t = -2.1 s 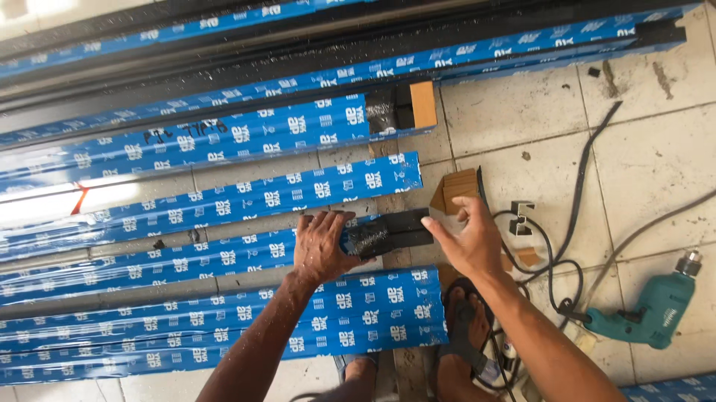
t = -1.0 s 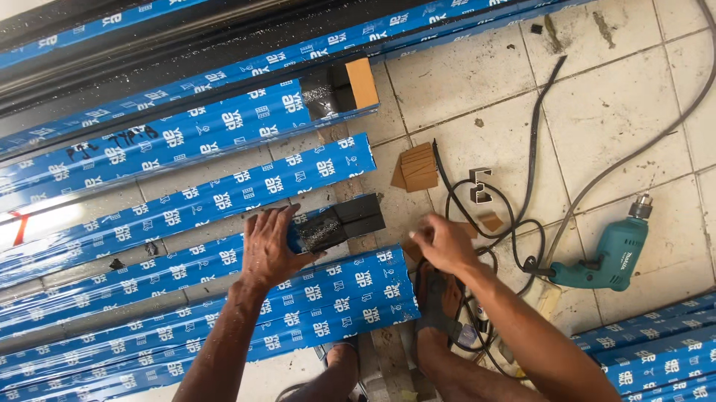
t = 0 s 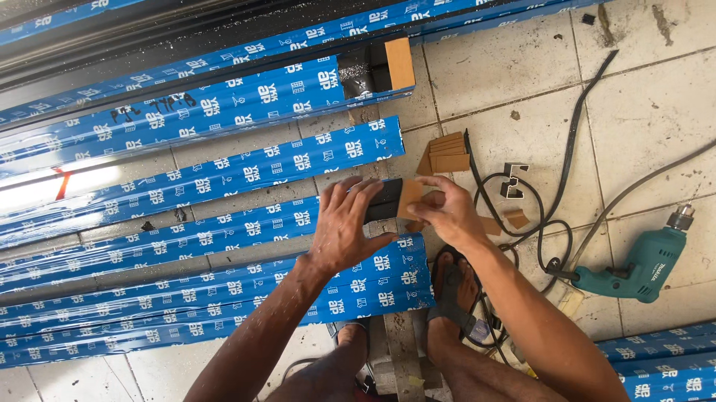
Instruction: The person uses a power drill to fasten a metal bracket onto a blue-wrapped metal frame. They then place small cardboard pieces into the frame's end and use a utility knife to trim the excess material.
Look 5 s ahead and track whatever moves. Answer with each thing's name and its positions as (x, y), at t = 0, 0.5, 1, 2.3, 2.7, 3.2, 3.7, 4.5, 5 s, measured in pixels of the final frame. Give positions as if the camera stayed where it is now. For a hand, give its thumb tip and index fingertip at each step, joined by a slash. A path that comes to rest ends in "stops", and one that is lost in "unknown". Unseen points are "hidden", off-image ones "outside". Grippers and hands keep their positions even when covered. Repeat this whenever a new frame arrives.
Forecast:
small brown cardboard-like adhesive pad: (412, 199) (394, 196) (396, 197) (398, 196) (398, 196) (397, 196) (405, 200) (412, 214) (417, 220)
left hand: (392, 235)/(381, 185) (393, 219)/(392, 170) (392, 217)/(390, 169) (392, 217)/(391, 170) (393, 217)/(392, 171) (392, 217)/(391, 170) (406, 221)/(402, 191) (425, 238)/(419, 220) (429, 240)/(420, 222)
right hand: (410, 211)/(418, 182) (394, 206)/(406, 177) (423, 205)/(424, 186) (420, 219)/(418, 195) (419, 223)/(418, 195) (421, 225)/(418, 195) (424, 223)/(429, 192) (433, 234)/(445, 216) (436, 234)/(450, 218)

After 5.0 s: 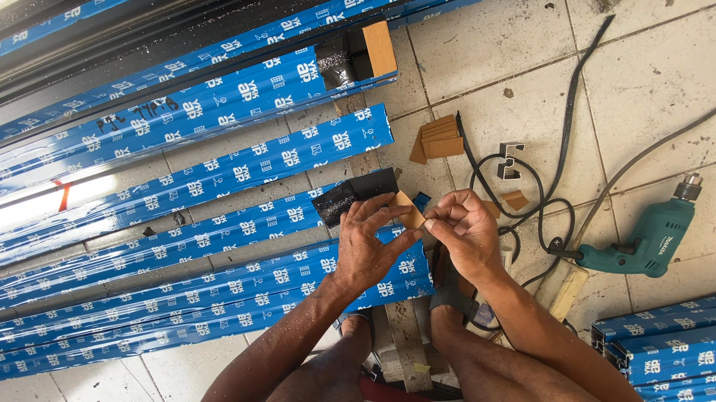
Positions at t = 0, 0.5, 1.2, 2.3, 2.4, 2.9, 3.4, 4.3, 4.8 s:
small brown cardboard-like adhesive pad: (407, 211) (406, 209) (405, 210) (417, 220) (419, 219) (397, 210) (410, 215) (387, 188) (387, 188)
brown backing paper strip: hidden hidden hidden (426, 222) (437, 220) (452, 212) hidden hidden hidden
left hand: (419, 231)/(410, 213) (418, 229)/(409, 211) (419, 230)/(409, 212) (391, 223)/(396, 224) (385, 222)/(390, 224) (383, 218)/(382, 223) (416, 238)/(410, 239) (387, 213)/(370, 164) (387, 210)/(373, 163)
right hand: (428, 224)/(441, 206) (426, 224)/(439, 195) (425, 223)/(440, 212) (443, 221)/(461, 206) (457, 219)/(475, 202) (476, 214)/(481, 210) (419, 221)/(431, 207) (400, 190)/(415, 178) (402, 190)/(416, 179)

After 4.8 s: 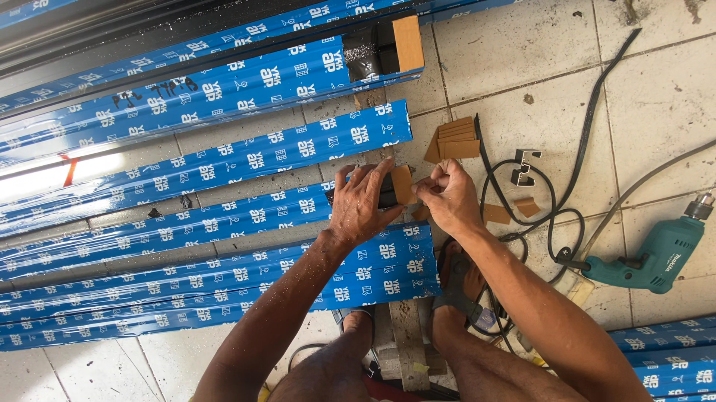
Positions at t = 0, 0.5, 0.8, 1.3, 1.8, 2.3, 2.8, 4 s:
small brown cardboard-like adhesive pad: (403, 184) (402, 185) (402, 185) (401, 184) (401, 185) (402, 185) (400, 186) (398, 205)
left hand: (400, 206)/(391, 158) (399, 206)/(391, 159) (398, 207)/(390, 159) (398, 207)/(391, 158) (397, 206)/(391, 158) (397, 206)/(391, 158) (388, 207)/(379, 156) (356, 189)/(336, 140)
right hand: (417, 187)/(433, 178) (421, 186)/(433, 182) (420, 187)/(432, 183) (418, 191)/(429, 188) (417, 191)/(431, 184) (406, 191)/(430, 167) (398, 173)/(426, 150) (518, 216)/(523, 209)

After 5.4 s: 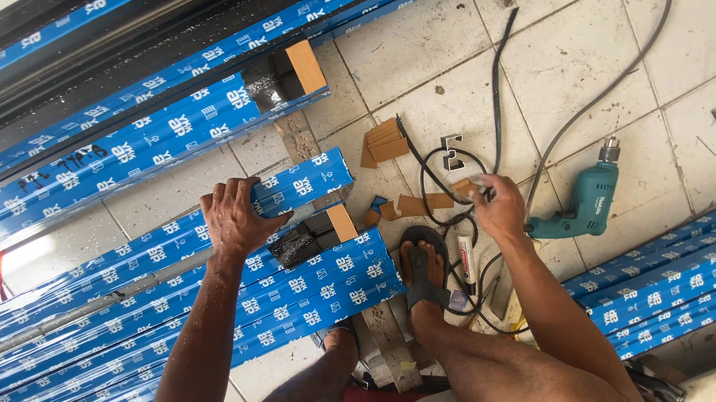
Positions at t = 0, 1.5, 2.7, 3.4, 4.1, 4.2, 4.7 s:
blue-wrapped metal profile: (162, 246) (144, 254) (142, 254) (137, 255) stops
utility knife blade with black grip: (481, 192) (392, 188) (362, 176) (333, 190) (331, 137) (349, 128) (326, 133)
right hand: (473, 194)/(478, 179) (399, 196)/(391, 194) (352, 182)/(357, 173) (325, 200)/(326, 190) (324, 145)/(327, 141) (344, 135)/(349, 132) (315, 142)/(321, 137)

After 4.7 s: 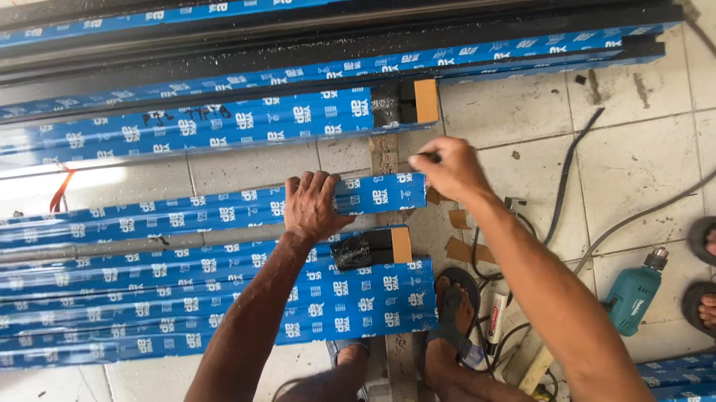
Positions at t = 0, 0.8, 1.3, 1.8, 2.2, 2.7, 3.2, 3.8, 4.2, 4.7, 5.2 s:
small brown cardboard-like adhesive pad: hidden hidden hidden hidden hidden (460, 193) (418, 191) (417, 191) (421, 189) (421, 189) (440, 219)
utility knife blade with black grip: (426, 157) (433, 188) (428, 183) (374, 198) hidden hidden hidden hidden hidden hidden hidden
left hand: (359, 217)/(336, 182) (357, 217)/(337, 181) (356, 218)/(337, 180) (357, 217)/(336, 179) (357, 218)/(340, 175) (366, 222)/(346, 175) (417, 221)/(417, 172) (413, 212)/(412, 169) (420, 210)/(415, 167) (420, 211)/(417, 168) (449, 246)/(442, 223)
right hand: (416, 163)/(418, 160) (420, 188)/(436, 166) (421, 183)/(425, 166) (365, 195)/(363, 177) (480, 199)/(489, 185) (475, 201)/(470, 192) (422, 199)/(434, 189) (455, 202)/(459, 188) (436, 224)/(449, 190) (440, 222)/(453, 189) (454, 243)/(465, 213)

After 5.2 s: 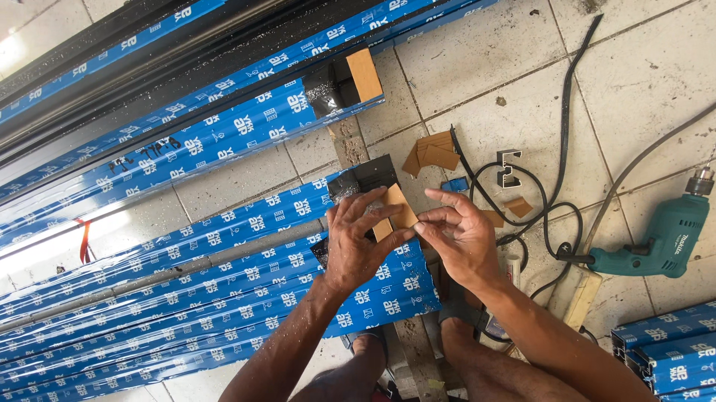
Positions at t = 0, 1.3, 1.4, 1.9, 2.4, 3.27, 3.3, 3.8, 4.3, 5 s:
small brown cardboard-like adhesive pad: (398, 207) (413, 230) (413, 229) (416, 230) (405, 229) (406, 213) (405, 210) (389, 177) (382, 176) (382, 175)
brown backing paper strip: hidden hidden hidden (422, 230) (420, 229) (534, 169) stops
left hand: (412, 233)/(400, 211) (417, 240)/(413, 231) (416, 240)/(413, 233) (391, 228)/(399, 236) (379, 231)/(386, 236) (396, 227)/(394, 230) (397, 227)/(394, 230) (386, 206)/(365, 155) (386, 200)/(367, 148) (383, 198)/(368, 148)
right hand: (419, 229)/(427, 193) (421, 234)/(437, 217) (418, 236)/(435, 218) (434, 232)/(448, 215) (432, 234)/(440, 213) (419, 202)/(433, 192) (418, 201)/(434, 192) (401, 171)/(408, 150) (397, 163)/(411, 148) (404, 176)/(401, 156)

